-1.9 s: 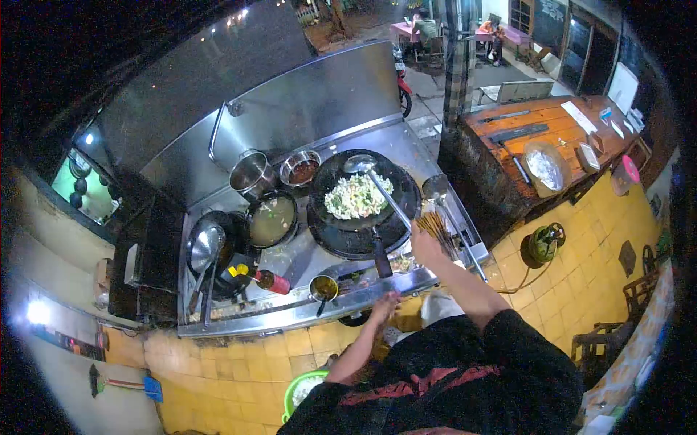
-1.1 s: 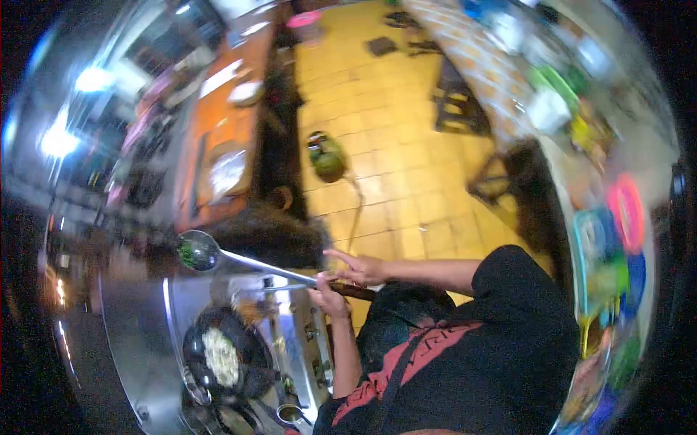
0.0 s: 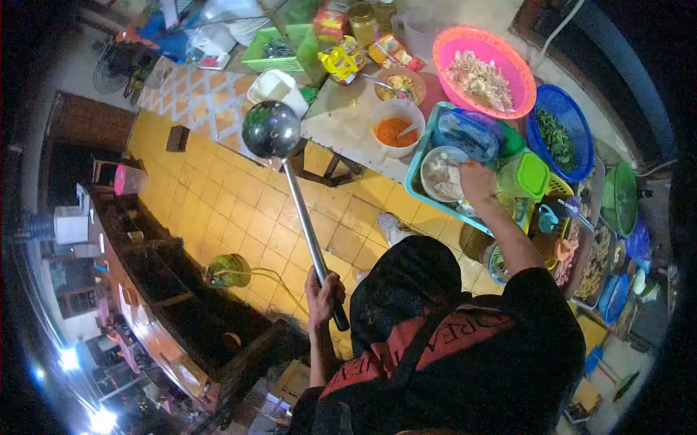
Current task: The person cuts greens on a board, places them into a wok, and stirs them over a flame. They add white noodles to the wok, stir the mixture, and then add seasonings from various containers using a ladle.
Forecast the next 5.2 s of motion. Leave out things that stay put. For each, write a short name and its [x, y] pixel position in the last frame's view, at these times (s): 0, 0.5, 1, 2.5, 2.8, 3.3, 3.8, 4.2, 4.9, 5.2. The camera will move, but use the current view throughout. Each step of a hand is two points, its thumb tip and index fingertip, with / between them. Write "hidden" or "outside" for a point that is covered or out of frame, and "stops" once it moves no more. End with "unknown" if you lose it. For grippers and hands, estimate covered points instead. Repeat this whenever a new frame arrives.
long-handled metal ladle: [296, 196] [363, 158] [377, 163] [394, 159] [394, 159] [405, 171] [401, 159] [401, 160] [404, 163] [397, 159]
left hand: [331, 272]/[329, 273] [351, 249]/[347, 249] [349, 249]/[343, 243] [354, 242]/[345, 234] [354, 240]/[347, 231] [355, 246]/[349, 239] [356, 241]/[349, 234] [357, 239]/[352, 232] [357, 243]/[351, 236] [354, 242]/[347, 235]
right hand: [467, 172]/[466, 172] [457, 186]/[449, 181] [464, 188]/[458, 181] [451, 190]/[449, 189] [452, 194]/[453, 192] [485, 168]/[488, 171] [457, 195]/[453, 193] [456, 196]/[453, 193] [485, 167]/[486, 168] [455, 187]/[455, 186]

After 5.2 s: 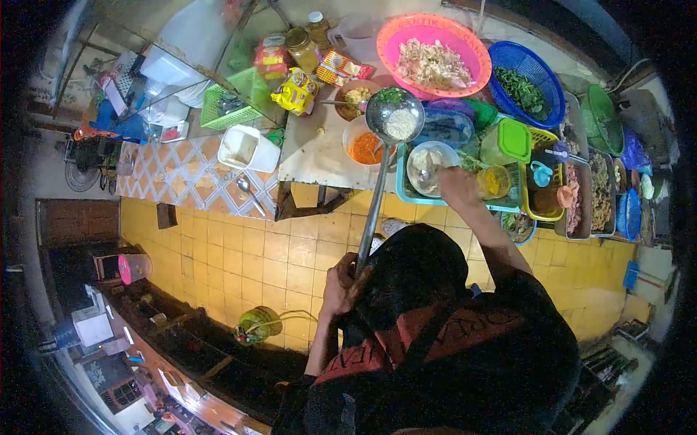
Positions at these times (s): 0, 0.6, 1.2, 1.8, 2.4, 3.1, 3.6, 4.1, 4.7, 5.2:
long-handled metal ladle: [382, 176] [390, 172] [360, 157] [369, 153] [370, 156] [369, 154] [377, 155] [366, 156] [368, 159] [370, 150]
small metal spoon: [432, 171] [461, 121] hidden hidden [434, 136] [429, 134] [430, 99] hidden hidden hidden
left hand: [369, 269]/[360, 264] [372, 264]/[365, 259] [369, 252]/[362, 255] [384, 246]/[375, 249] [383, 245]/[375, 248] [381, 246]/[371, 250] [383, 251]/[376, 250] [375, 253]/[366, 255] [377, 254]/[369, 257] [383, 242]/[376, 244]
right hand: [446, 181]/[445, 180] [476, 132]/[474, 132] [452, 134]/[452, 134] [452, 132]/[454, 134] [441, 133]/[442, 135] [449, 133]/[440, 134] [453, 98]/[451, 97] [471, 122]/[471, 124] [461, 138]/[461, 138] [459, 138]/[459, 140]

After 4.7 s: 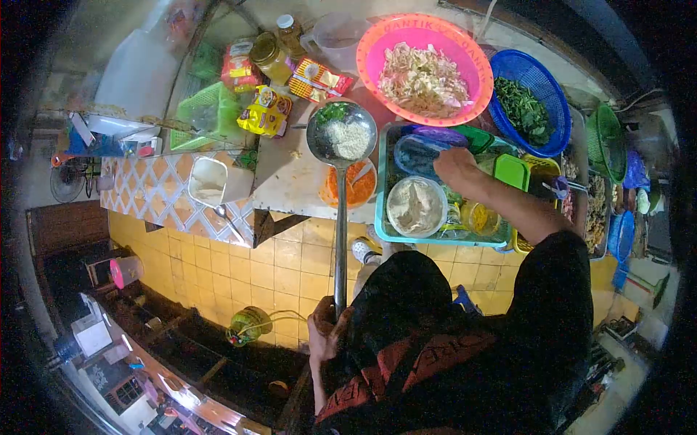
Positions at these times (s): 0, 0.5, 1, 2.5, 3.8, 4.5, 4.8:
right hand: [449, 174]/[450, 173] [447, 171]/[448, 172] [450, 171]/[453, 172] [437, 172]/[429, 168] [438, 167]/[438, 167] [430, 160]/[428, 160] [430, 164]/[429, 164]

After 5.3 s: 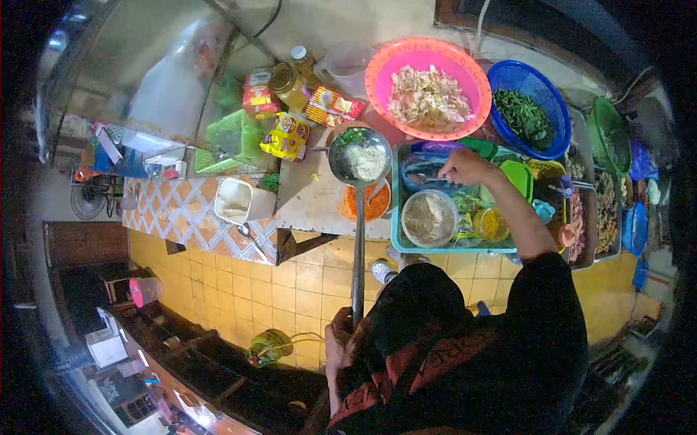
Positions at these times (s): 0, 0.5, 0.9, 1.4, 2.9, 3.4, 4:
long-handled metal ladle: [359, 221] [362, 223] [380, 219] [448, 214] [467, 281] [528, 252] [560, 234]
small metal spoon: [427, 179] [439, 187] [440, 236] stops
sauce bottle with pink cap: [566, 235] [566, 235] [566, 235] [564, 234] [557, 243] [586, 208] [601, 201]
left hand: [367, 320]/[361, 319] [367, 321]/[360, 318] [367, 313]/[358, 311] [398, 308]/[391, 307] [413, 352]/[409, 345] [481, 337]/[480, 326] [528, 317]/[525, 313]
right hand: [452, 177]/[443, 178] [463, 183]/[463, 181] [473, 233]/[478, 222] [558, 239]/[576, 225] [554, 245]/[551, 224] [588, 206]/[582, 189] [596, 212]/[602, 184]

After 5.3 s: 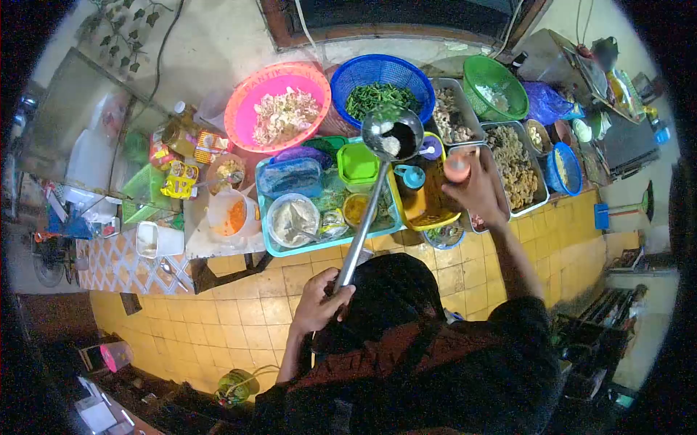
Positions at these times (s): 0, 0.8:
long-handled metal ladle: [374, 198] [353, 189]
sauce bottle with pink cap: [457, 171] [443, 196]
sauce bottle with purple cap: [429, 150] [430, 134]
left hand: [353, 289]/[347, 289] [341, 293]/[329, 280]
right hand: [447, 187]/[464, 155] [426, 142]/[428, 114]

